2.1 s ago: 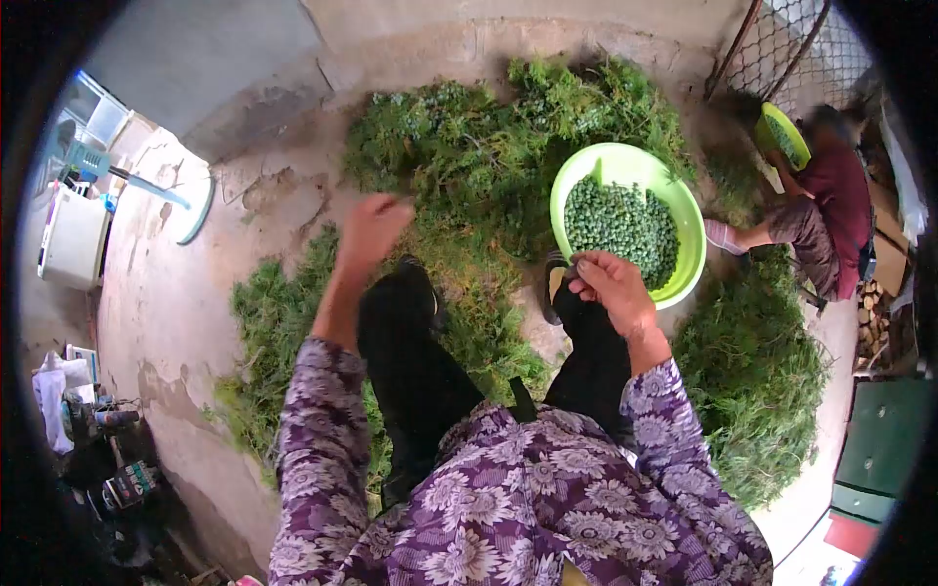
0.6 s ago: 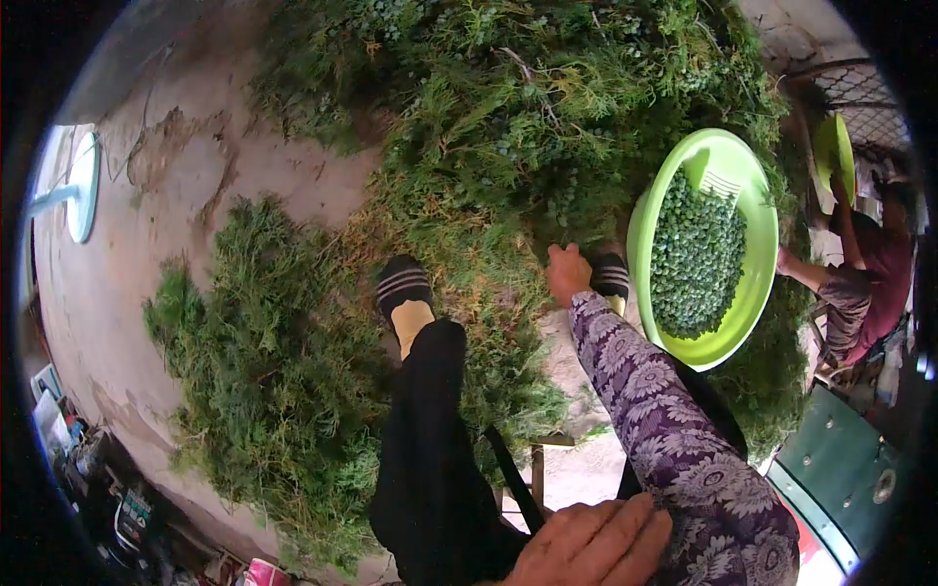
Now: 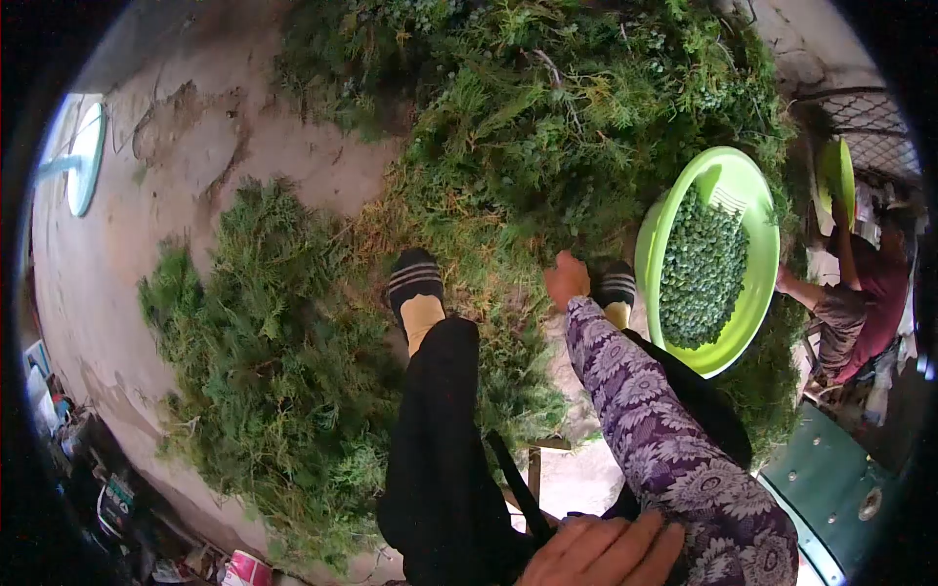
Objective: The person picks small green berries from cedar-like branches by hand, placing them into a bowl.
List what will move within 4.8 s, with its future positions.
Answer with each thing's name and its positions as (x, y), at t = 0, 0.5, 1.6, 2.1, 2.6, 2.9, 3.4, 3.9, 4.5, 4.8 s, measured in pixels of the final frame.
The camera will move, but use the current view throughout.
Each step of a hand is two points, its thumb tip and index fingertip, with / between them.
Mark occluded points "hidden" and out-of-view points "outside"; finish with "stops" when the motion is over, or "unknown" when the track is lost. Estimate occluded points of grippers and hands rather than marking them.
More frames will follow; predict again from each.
small thin cedar sprig: (564, 242) (571, 253) (802, 394) (807, 448) (776, 507) (749, 468) (701, 364) (779, 383) (795, 371) (745, 324)
left hand: (653, 560)/(680, 530) (642, 562)/(656, 533) (780, 416)/(772, 402) (800, 455)/(790, 454) (810, 472)/(799, 477) (784, 447)/(754, 459) (645, 324)/(665, 336) (771, 357)/(760, 370) (787, 405)/(770, 393) (734, 346)/(724, 327)
right hand: (551, 272)/(558, 267) (560, 276)/(559, 273) (837, 372)/(820, 371) (829, 438)/(820, 424) (777, 420)/(765, 403) (811, 315)/(818, 293) (730, 441)/(720, 404) (816, 364)/(799, 348) (834, 330)/(813, 321) (803, 392)/(793, 334)

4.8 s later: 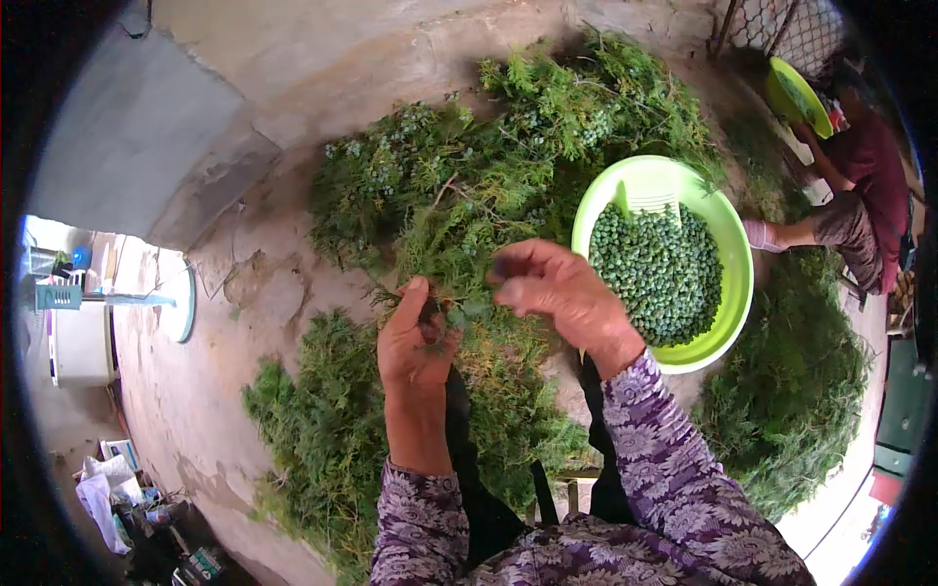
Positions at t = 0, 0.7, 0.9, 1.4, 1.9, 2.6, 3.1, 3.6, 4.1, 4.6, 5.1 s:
small thin cedar sprig: (440, 275) (400, 283) (366, 278) (418, 282) (355, 273) hidden hidden hidden hidden hidden hidden
bushy cedar branch with berries: hidden hidden hidden hidden hidden hidden hidden hidden hidden (436, 257) (426, 241)
left hand: (412, 283)/(423, 281) (382, 287)/(390, 293) (353, 289)/(353, 289) (404, 282)/(411, 289) (369, 282)/(379, 289) (213, 376)/(230, 356) (225, 358)/(250, 337) (263, 335)/(289, 312) (258, 343)/(278, 314) (254, 351)/(269, 323) (253, 344)/(267, 317)
right hand: (506, 287)/(498, 264) (459, 337)/(460, 317) (459, 357)/(443, 351) (448, 320)/(452, 303) (466, 336)/(468, 337) (583, 216)/(568, 217) (687, 233)/(676, 234) (547, 248)/(545, 255) (436, 283)/(438, 266) (438, 278)/(446, 269) (436, 270)/(440, 266)

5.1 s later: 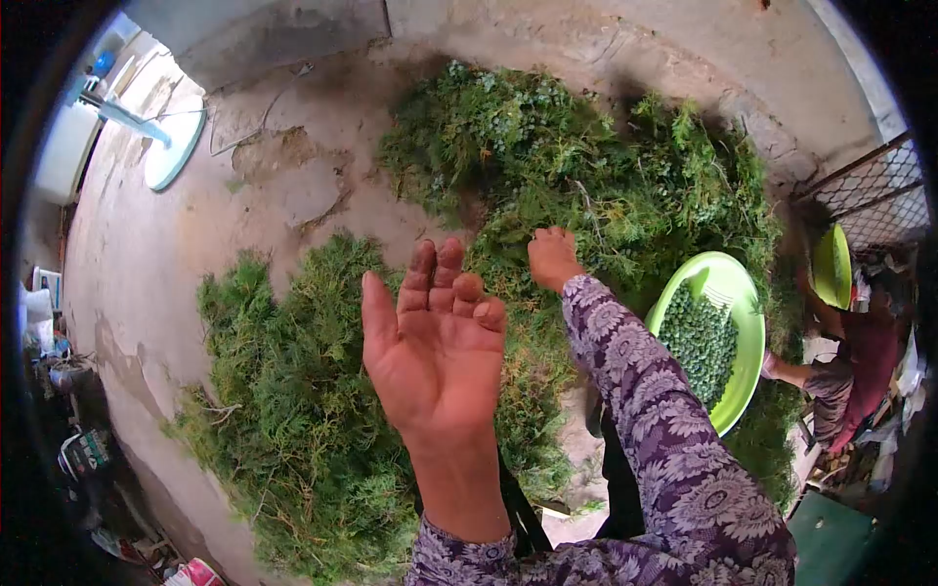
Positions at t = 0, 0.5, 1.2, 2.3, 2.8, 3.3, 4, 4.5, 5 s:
bushy cedar branch with berries: (539, 227) (619, 263) (660, 299) (724, 340) (730, 343) (731, 383) (723, 364) (734, 366) (739, 392)
left hand: (368, 278)/(426, 248) (426, 271)/(487, 259) (639, 300)/(627, 284) (707, 357)/(698, 326) (713, 362)/(700, 330) (735, 390)/(707, 345) (715, 374)/(702, 338) (726, 385)/(715, 356) (732, 404)/(721, 371)
right hand: (538, 263)/(538, 259) (676, 279)/(670, 255) (636, 425)/(649, 389) (767, 345)/(764, 325) (749, 350)/(764, 327) (765, 342)/(784, 322) (782, 359)/(767, 338) (749, 363)/(755, 347) (761, 321)/(760, 317)

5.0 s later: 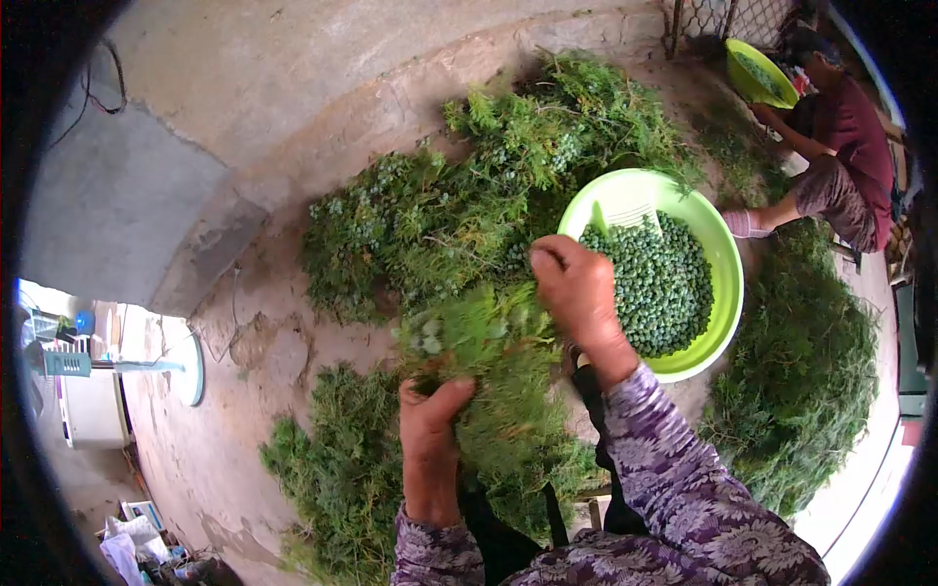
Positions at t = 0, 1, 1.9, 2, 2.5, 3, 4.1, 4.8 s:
bushy cedar branch with berries: (488, 359) (475, 359) (469, 351) (469, 351) (468, 349) (388, 345) (433, 336) (423, 337)
left hand: (468, 377)/(454, 353) (462, 384)/(448, 355) (464, 372)/(454, 353) (464, 371)/(454, 352) (467, 369)/(456, 351) (351, 379)/(377, 332) (419, 335)/(430, 337) (392, 353)/(402, 347)
right hand: (536, 257)/(540, 251) (499, 311)/(496, 300) (499, 336)/(488, 302) (499, 337)/(489, 303) (500, 337)/(486, 306) (632, 238)/(653, 197) (458, 351)/(453, 304) (569, 253)/(562, 246)

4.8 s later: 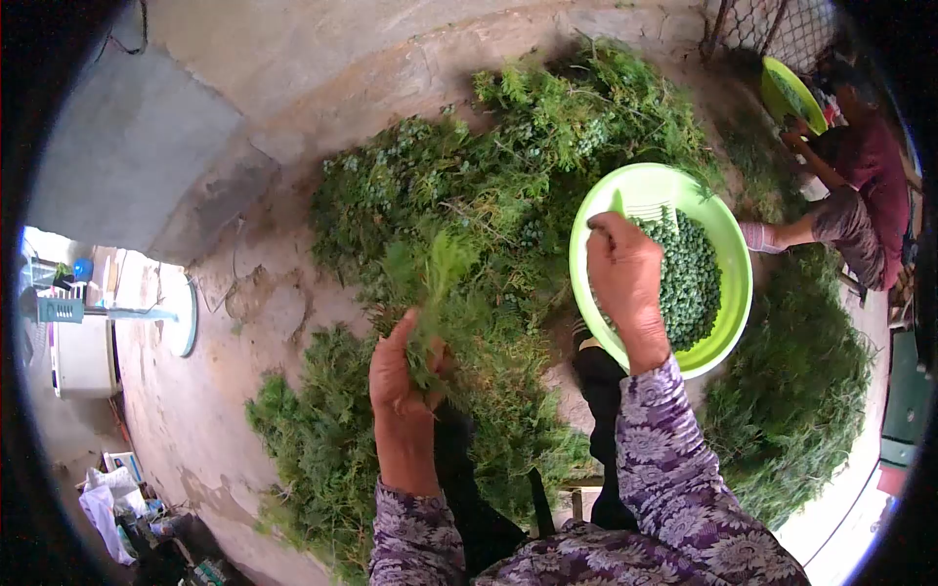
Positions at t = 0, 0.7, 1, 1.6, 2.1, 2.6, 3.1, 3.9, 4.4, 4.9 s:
bushy cedar branch with berries: (440, 300) (423, 292) (458, 284) (476, 289) (483, 297) (483, 311) (522, 361) (535, 393) (531, 381) (525, 390)
left hand: (405, 313)/(415, 309) (404, 299)/(393, 296) (460, 305)/(451, 293) (476, 302)/(479, 293) (482, 311)/(482, 299) (495, 323)/(495, 303) (488, 357)/(490, 333) (497, 374)/(499, 363) (488, 356)/(494, 353) (495, 368)/(503, 362)
right hand: (600, 233)/(594, 224) (549, 254)/(553, 232) (520, 277)/(520, 245) (510, 301)/(508, 257) (509, 308)/(501, 263) (507, 301)/(497, 268) (587, 221)/(573, 217) (530, 339)/(505, 339) (517, 330)/(499, 316) (525, 338)/(505, 305)

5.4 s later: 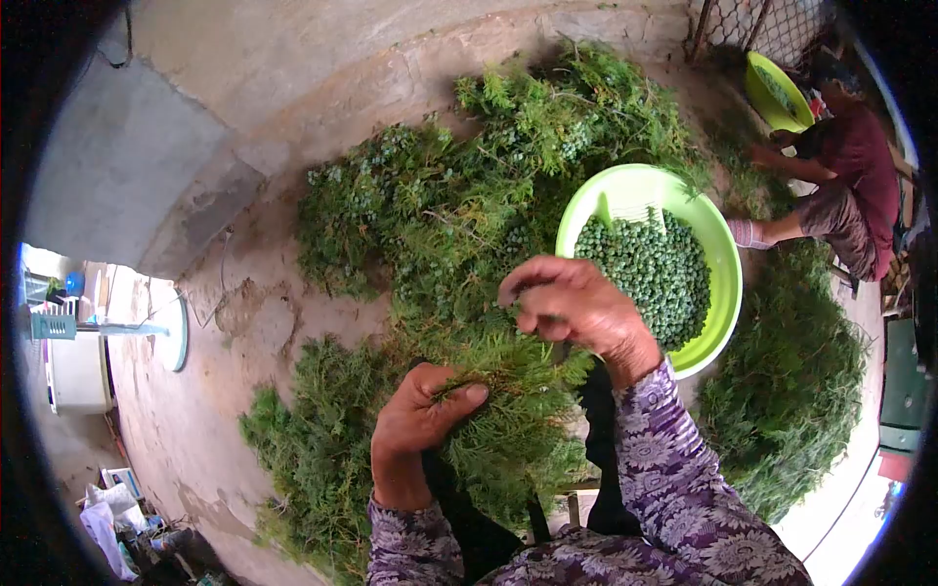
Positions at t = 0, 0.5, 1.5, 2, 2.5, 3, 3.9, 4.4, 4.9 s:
bushy cedar branch with berries: (513, 396) (510, 404) (461, 258) (486, 259) (516, 252) (383, 363) hidden hidden hidden
leafy green cedar sprig: hidden hidden hidden hidden hidden hidden (470, 283) (345, 416) hidden
left hand: (477, 386)/(484, 382) (470, 382)/(475, 389) (478, 341)/(459, 296) (560, 382)/(545, 348) (569, 409)/(543, 387) (557, 420)/(528, 394) (443, 430)/(416, 395) (398, 417)/(375, 401) (395, 420)/(369, 399)
right hand: (531, 290)/(510, 287) (495, 367)/(479, 349) (471, 323)/(474, 306) (523, 280)/(512, 274) (573, 249)/(558, 245) (425, 394)/(410, 379) (468, 290)/(472, 270) (370, 402)/(364, 385) (407, 322)/(413, 323)

